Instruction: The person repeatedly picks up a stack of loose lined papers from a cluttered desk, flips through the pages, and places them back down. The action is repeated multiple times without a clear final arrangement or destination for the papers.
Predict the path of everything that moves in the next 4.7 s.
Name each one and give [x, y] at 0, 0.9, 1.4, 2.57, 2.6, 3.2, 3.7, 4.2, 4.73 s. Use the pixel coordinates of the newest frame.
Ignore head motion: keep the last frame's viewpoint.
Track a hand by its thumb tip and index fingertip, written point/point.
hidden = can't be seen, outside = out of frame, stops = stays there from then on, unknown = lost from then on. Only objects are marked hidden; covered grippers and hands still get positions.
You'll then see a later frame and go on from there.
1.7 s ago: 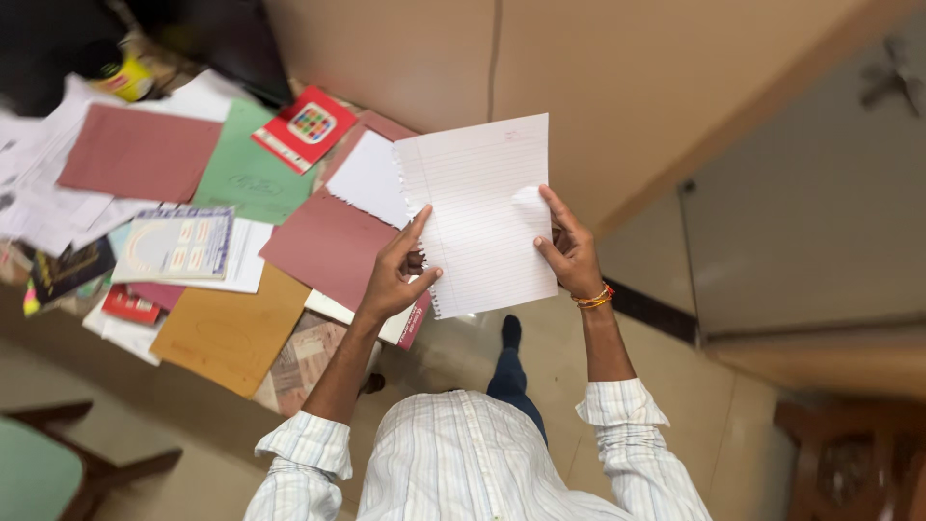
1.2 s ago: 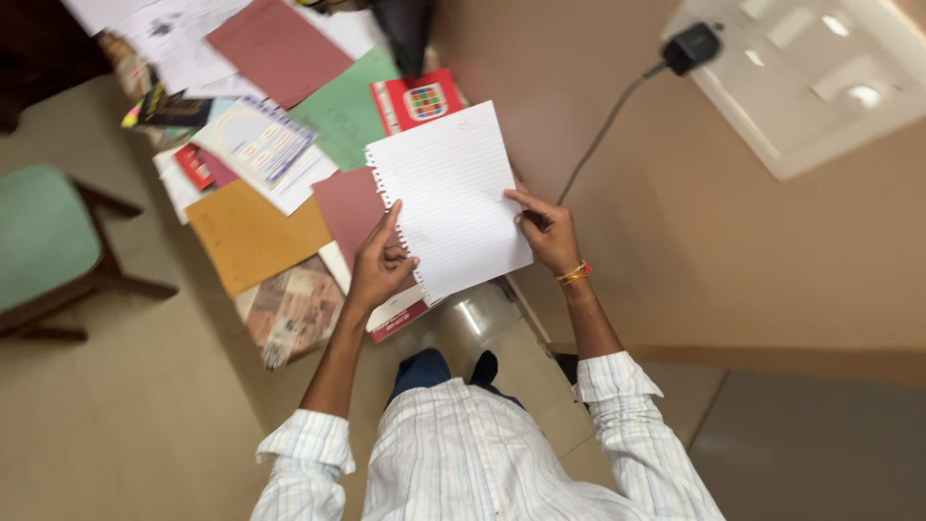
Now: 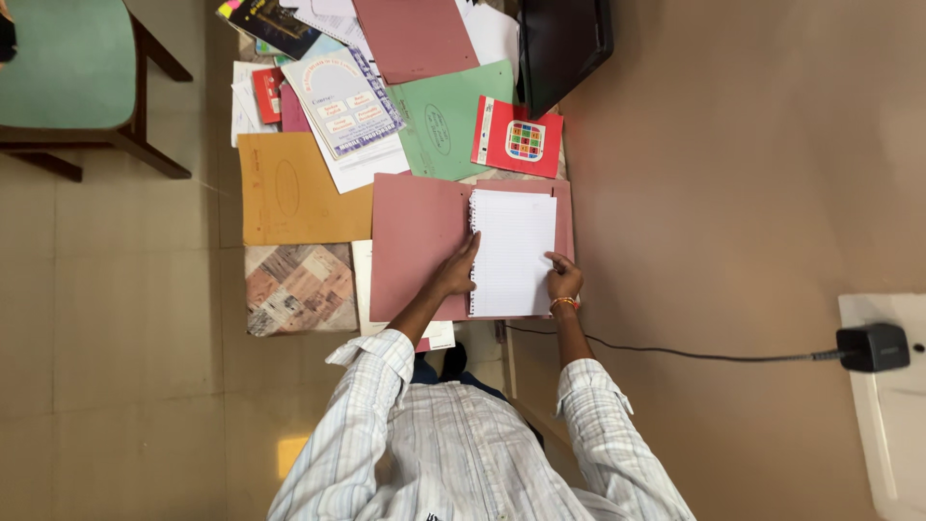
lined sheet with torn spiral edge: [512, 253] [507, 249] [600, 219] stops
left hand: [476, 289]/[480, 225] [474, 274]/[470, 221] [440, 240]/[428, 210] [2, 83]/[62, 31] outside/[54, 19] outside outside outside outside
right hand: [554, 271]/[548, 250] [550, 258]/[546, 241] [528, 217]/[521, 203] [349, 74]/[322, 32] [342, 62]/[317, 22] outside outside outside outside

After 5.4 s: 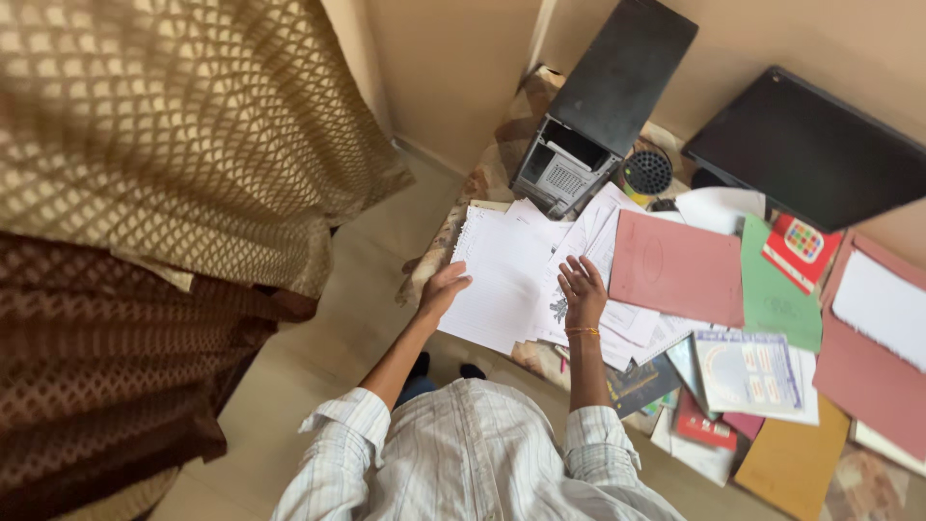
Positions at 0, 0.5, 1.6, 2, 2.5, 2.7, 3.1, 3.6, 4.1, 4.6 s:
lined sheet with torn spiral edge: [496, 278] [504, 285] [557, 300] [644, 353] [845, 520] outside outside outside outside outside
left hand: [471, 277]/[465, 262] [476, 292]/[472, 270] [508, 311]/[502, 253] [636, 420]/[660, 369] outside outside outside outside outside outside
right hand: [580, 270]/[582, 256] [535, 298]/[548, 288] [587, 330]/[590, 324] [706, 446]/[735, 425] outside outside outside outside outside outside

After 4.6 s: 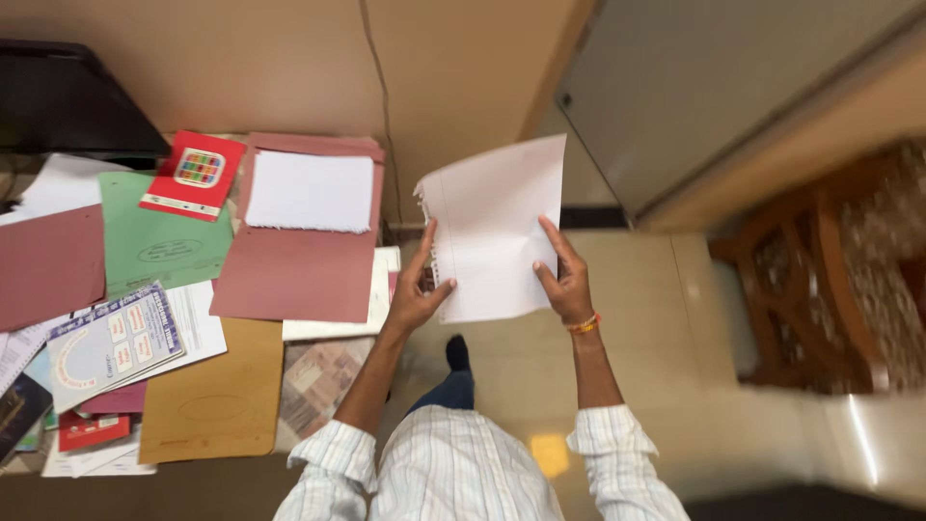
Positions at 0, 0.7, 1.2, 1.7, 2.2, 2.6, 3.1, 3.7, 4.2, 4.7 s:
lined sheet with torn spiral edge: [495, 232] [374, 145] [334, 175] [333, 191] [345, 192] [342, 192] [182, 162] stops
left hand: [455, 280]/[431, 221] [366, 188]/[314, 150] [355, 181]/[301, 172] [352, 198]/[306, 195] [351, 195]/[306, 192] [349, 199]/[304, 195] [328, 210]/[299, 227] [281, 424]/[224, 408] outside outside
right hand: [534, 263]/[543, 219] [409, 119]/[384, 82] [350, 112]/[311, 99] [355, 136]/[317, 129] [358, 141]/[320, 137] [355, 143]/[320, 137] [329, 138]/[308, 137] [253, 174]/[218, 200] [114, 350]/[77, 383] outside

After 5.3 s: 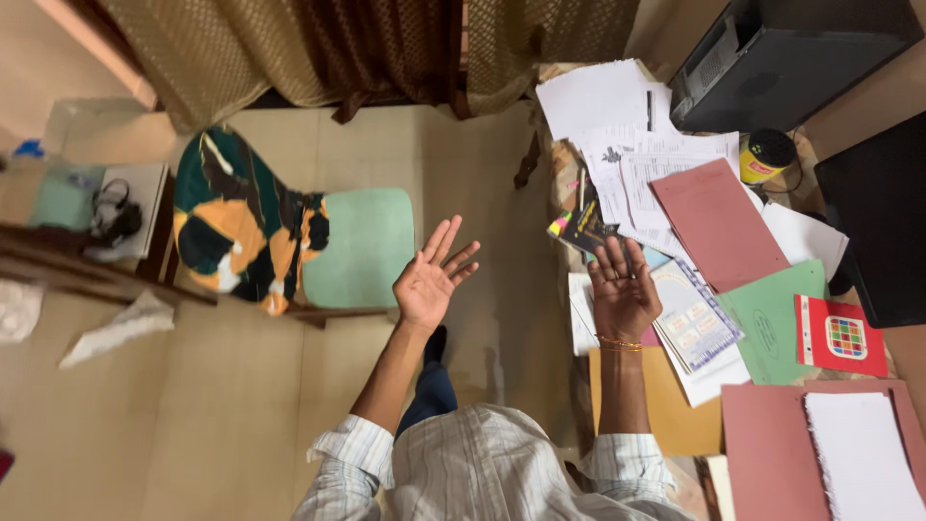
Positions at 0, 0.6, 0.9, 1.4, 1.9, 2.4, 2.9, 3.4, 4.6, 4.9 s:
lined sheet with torn spiral edge: [590, 100] [590, 100] [590, 100] [590, 100] [590, 100] [583, 117] [589, 118] [583, 123] [639, 194] [628, 283]
left hand: [417, 251]/[447, 221] [426, 33]/[460, 26] outside outside outside/[589, 12] [584, 10]/[591, 29] [583, 5]/[593, 18] [583, 22]/[596, 29] [624, 64]/[681, 43] [627, 161]/[698, 151]
right hand: [648, 270]/[630, 245] [620, 115]/[614, 103] [631, 67]/[629, 62] [651, 32]/[649, 37] [609, 57]/[616, 68] [604, 58]/[608, 66] [622, 51]/[623, 58] [629, 29]/[635, 29] [605, 121]/[646, 116] [591, 234]/[636, 242]

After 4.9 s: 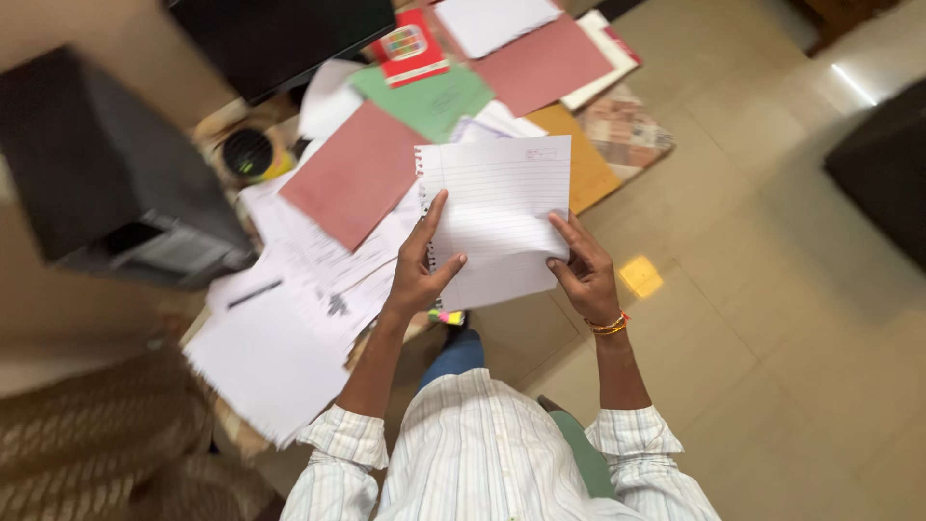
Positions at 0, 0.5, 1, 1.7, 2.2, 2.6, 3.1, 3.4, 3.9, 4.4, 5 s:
lined sheet with torn spiral edge: [495, 221] [642, 135] [758, 39] outside outside outside [520, 14] [502, 56] [494, 71] [487, 67] [436, 41]
left hand: [466, 259]/[442, 193] [642, 136]/[654, 69] [801, 7]/outside outside outside outside outside outside outside/[541, 7] [576, 3]/[546, 12] outside
right hand: [548, 263]/[554, 218] [715, 163]/[727, 131] [862, 32]/[869, 11] outside outside outside outside outside outside outside outside

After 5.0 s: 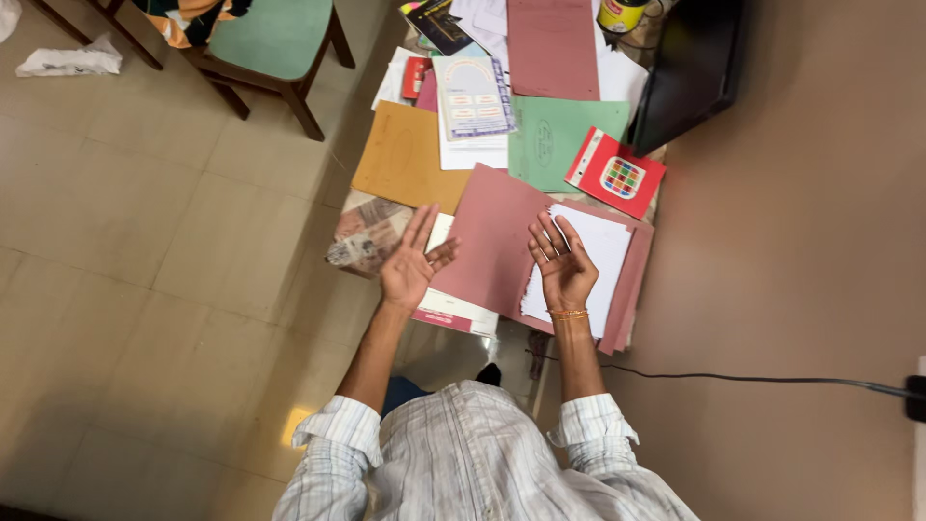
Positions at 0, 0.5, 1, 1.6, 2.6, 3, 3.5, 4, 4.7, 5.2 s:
left hand: [406, 239]/[423, 206] [193, 98]/[244, 62] outside outside outside outside outside outside outside outside
right hand: [575, 242]/[556, 221] [495, 127]/[471, 96] [427, 12]/outside outside outside outside outside outside outside outside

